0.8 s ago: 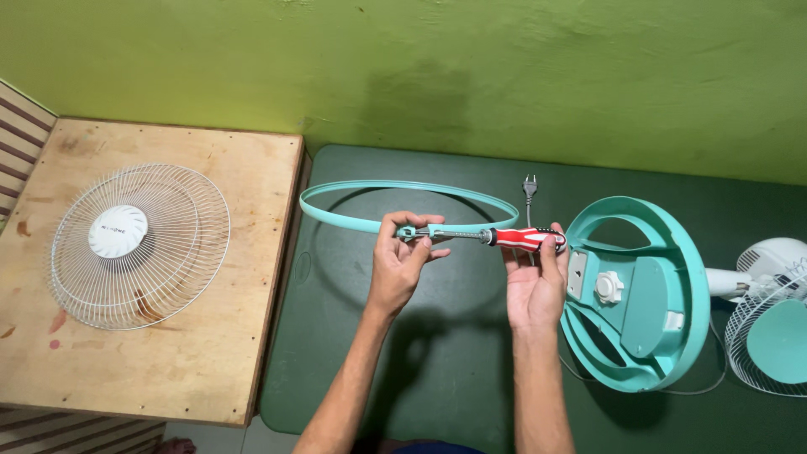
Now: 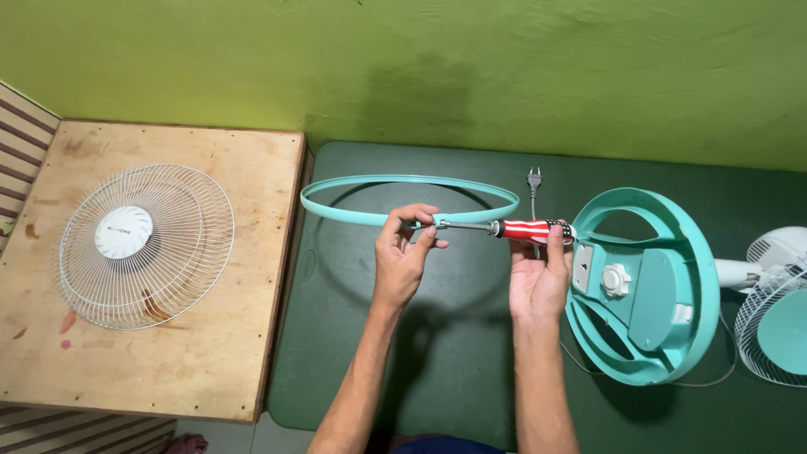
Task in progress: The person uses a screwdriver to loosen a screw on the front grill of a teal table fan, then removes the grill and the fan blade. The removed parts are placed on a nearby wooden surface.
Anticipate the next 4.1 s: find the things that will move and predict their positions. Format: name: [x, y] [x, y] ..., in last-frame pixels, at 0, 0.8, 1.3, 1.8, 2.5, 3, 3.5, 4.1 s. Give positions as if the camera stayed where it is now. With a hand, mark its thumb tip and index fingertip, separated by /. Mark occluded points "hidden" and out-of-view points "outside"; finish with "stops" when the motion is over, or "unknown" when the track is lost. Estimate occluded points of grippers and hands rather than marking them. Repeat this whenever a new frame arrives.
teal plastic fan guard ring: [410, 202] [415, 203] [410, 203] [409, 205] [364, 210] [336, 213] [328, 208] [329, 204]
screwdriver with stars-and-stripes handle: [509, 230] [514, 229] [505, 227] [508, 225] [464, 244] [438, 244] stops
left hand: [433, 229]/[429, 219] [437, 234]/[429, 220] [428, 234]/[420, 220] [425, 237]/[417, 222] [379, 242]/[372, 228] [353, 242]/[347, 229] [347, 244]/[341, 221] [350, 242]/[340, 221]
right hand: [559, 230]/[561, 222] [567, 234]/[567, 228] [561, 232]/[568, 215] [572, 234]/[568, 219] [520, 255]/[523, 233] [493, 252]/[496, 237] [484, 245]/[489, 231] [483, 245]/[492, 234]

